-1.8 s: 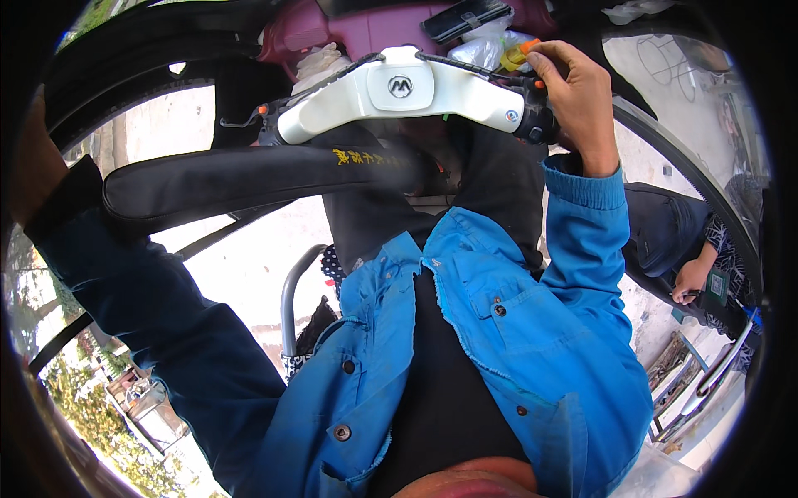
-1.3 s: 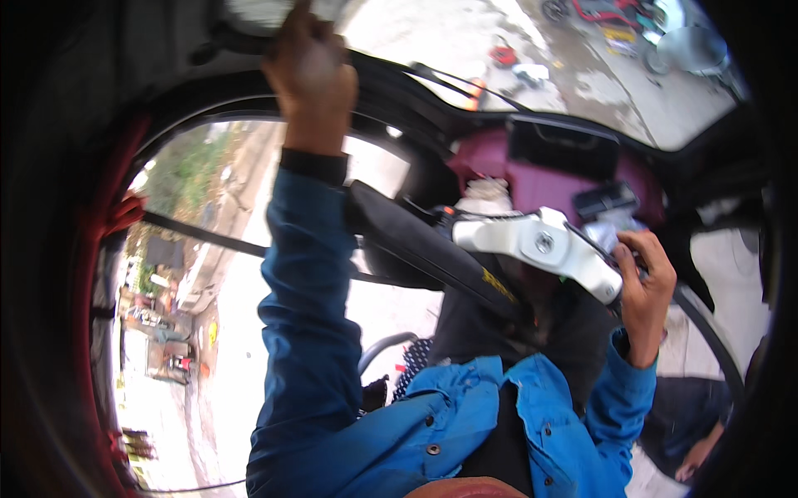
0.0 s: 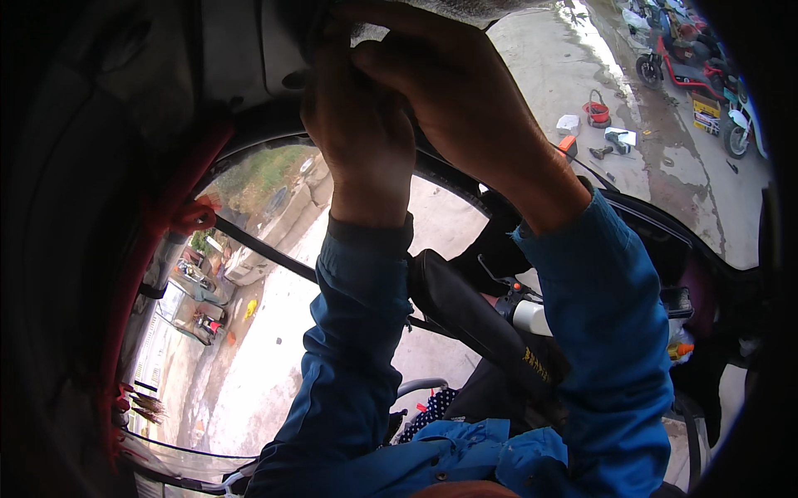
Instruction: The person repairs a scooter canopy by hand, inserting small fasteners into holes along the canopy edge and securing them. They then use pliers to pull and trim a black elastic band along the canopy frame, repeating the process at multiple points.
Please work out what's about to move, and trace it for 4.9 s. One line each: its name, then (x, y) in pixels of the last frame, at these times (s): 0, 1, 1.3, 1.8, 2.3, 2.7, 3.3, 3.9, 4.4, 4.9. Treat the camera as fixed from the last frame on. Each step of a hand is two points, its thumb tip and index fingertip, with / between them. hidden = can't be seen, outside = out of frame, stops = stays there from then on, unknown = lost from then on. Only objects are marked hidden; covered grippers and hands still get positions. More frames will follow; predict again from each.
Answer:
left hand: (397, 58)/(360, 21) (385, 57)/(364, 19) (381, 63)/(364, 38) (339, 42)/(364, 23) (335, 38)/(366, 19) (328, 34)/(361, 15) (381, 60)/(355, 14) (392, 33)/(383, 16) (344, 12)/outside (336, 19)/(343, 7)
right hand: (362, 60)/(338, 36) (355, 64)/(330, 14) (344, 67)/(335, 9) (353, 59)/(333, 10) (354, 52)/(333, 13) (355, 56)/(335, 19) (360, 54)/(335, 21) (354, 51)/(335, 18) (386, 40)/(341, 5) (368, 44)/(340, 13)

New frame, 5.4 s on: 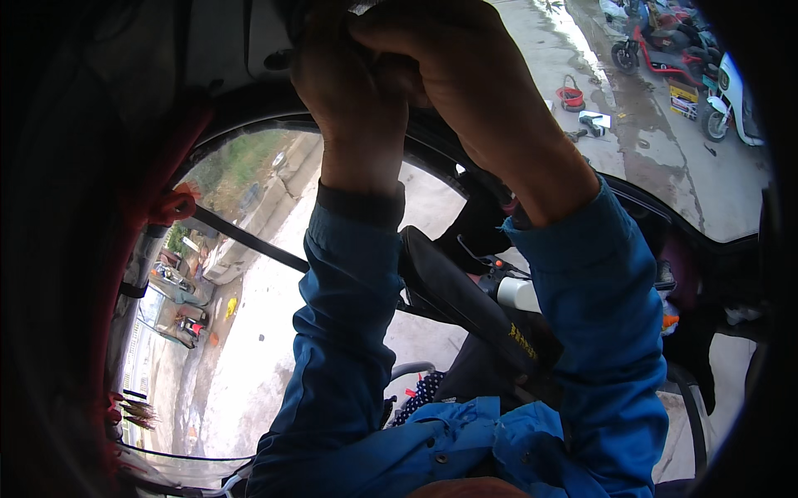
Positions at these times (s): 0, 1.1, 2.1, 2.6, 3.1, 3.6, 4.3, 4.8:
left hand: outside (371, 35)/(349, 1) (374, 53)/(339, 25) (368, 55)/(338, 29) (287, 14)/(316, 53) (364, 29)/(409, 34) (519, 398)/(547, 400) (560, 427)/(573, 415)
right hand: (356, 19)/outside (354, 29)/outside (336, 59)/(320, 4) (339, 38)/outside (397, 65)/(377, 20) (461, 106)/(453, 65) (517, 400)/(527, 369) (558, 431)/(561, 421)

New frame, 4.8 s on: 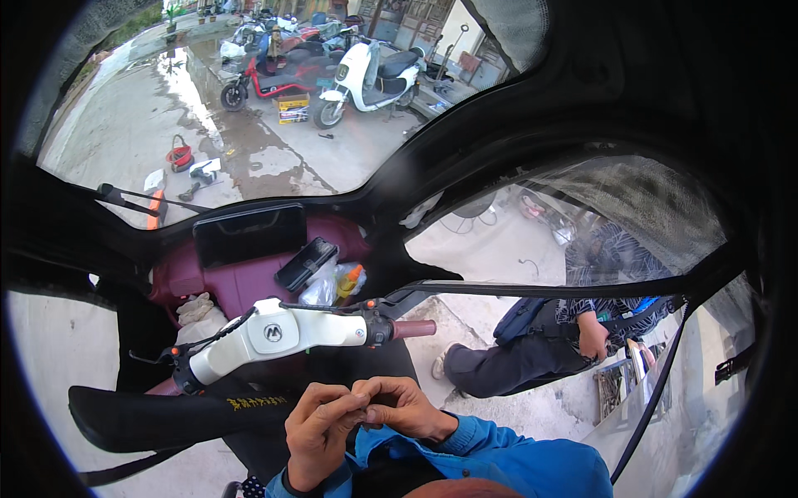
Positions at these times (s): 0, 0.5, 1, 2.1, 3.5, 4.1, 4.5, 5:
small black patch: hidden (343, 382) (341, 373) (390, 357) (438, 302) (519, 98) (525, 74) (527, 72)
left hand: (364, 412)/(359, 395) (331, 390)/(332, 382) (344, 387)/(339, 371) (383, 361)/(380, 353) (436, 311)/(434, 298) (503, 107)/(508, 97) (516, 80)/(509, 73) (514, 78)/(522, 69)
right hand: (367, 414)/(358, 407) (347, 388)/(346, 373) (349, 374)/(348, 365) (394, 363)/(401, 353) (446, 303)/(439, 299) (520, 209)/(508, 196) (514, 228)/(507, 222) (510, 238)/(506, 231)

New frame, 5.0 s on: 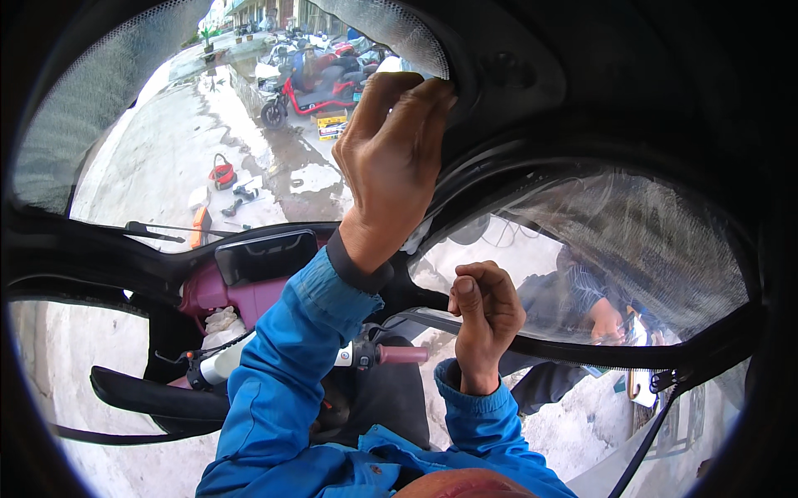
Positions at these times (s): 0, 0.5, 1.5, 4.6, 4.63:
left hand: (441, 101)/(442, 89) (444, 97)/(441, 93) (439, 94)/(433, 85) (319, 441)/(320, 433) (314, 439)/(316, 432)
right hand: (460, 279)/(460, 270) (458, 287)/(461, 277) (445, 295)/(449, 286) (331, 430)/(335, 429) (332, 427)/(337, 426)

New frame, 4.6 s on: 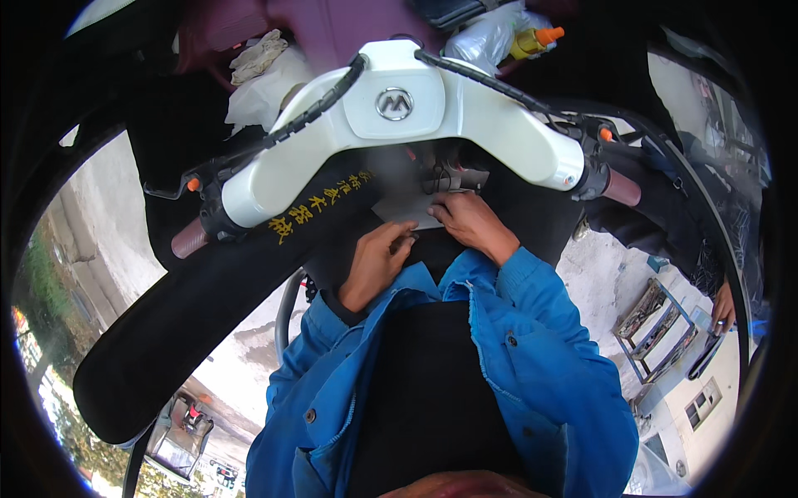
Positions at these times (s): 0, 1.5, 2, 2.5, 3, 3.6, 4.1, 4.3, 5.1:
dark metal scissors with loop handles: (449, 179) hidden hidden (416, 182) (731, 212) hidden hidden hidden hidden
gray sheet: (409, 210) hidden (426, 202) hidden hidden hidden hidden hidden hidden
left hand: (413, 243)/(416, 230) (397, 261)/(402, 246) (395, 229)/(398, 224) (434, 243)/(437, 242) unknown
right hand: (433, 214)/(437, 210) (498, 197)/(498, 189) (412, 155)/(413, 145) (440, 209)/(436, 195) (745, 302)/(743, 261) unknown

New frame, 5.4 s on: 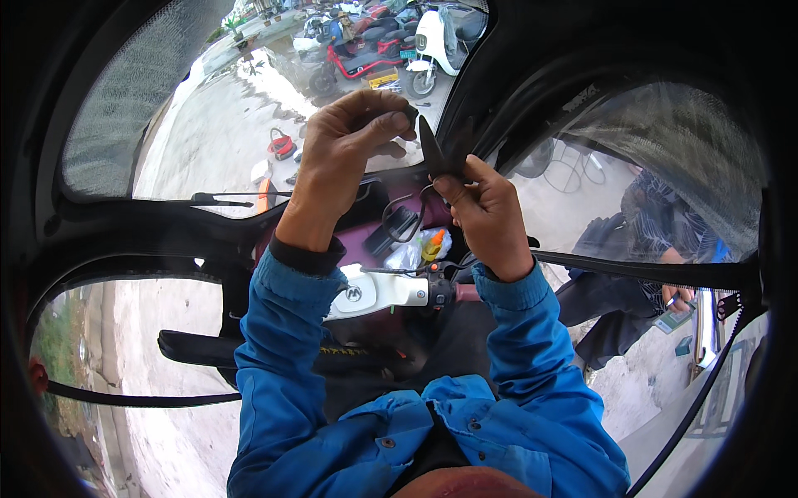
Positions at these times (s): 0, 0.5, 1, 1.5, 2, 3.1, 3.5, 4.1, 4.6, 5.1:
dark metal scissors with loop handles: (443, 171) (457, 170) (477, 89) (361, 77) (353, 61) (338, 55) (336, 52) (347, 67) (334, 51) (335, 61)
small black patch: (411, 113) (430, 115) hidden hidden hidden hidden hidden hidden hidden hidden
left hand: (400, 118)/(403, 105) (417, 117)/(421, 101) (465, 25)/(461, 12) (488, 24)/(476, 14) (479, 29)/(470, 27) (478, 34)/(471, 28) (486, 23)/(482, 21) (485, 34)/(475, 26) (466, 37)/(477, 22) (471, 36)/(479, 26)
right hand: (437, 184)/(438, 176) (448, 178)/(449, 170) (459, 90)/(453, 89) (444, 78)/(449, 73) (438, 74)/(442, 68) (394, 90)/(399, 84) (373, 104)/(379, 99) (422, 79)/(430, 76) (401, 77)/(401, 68) (402, 72)/(401, 60)

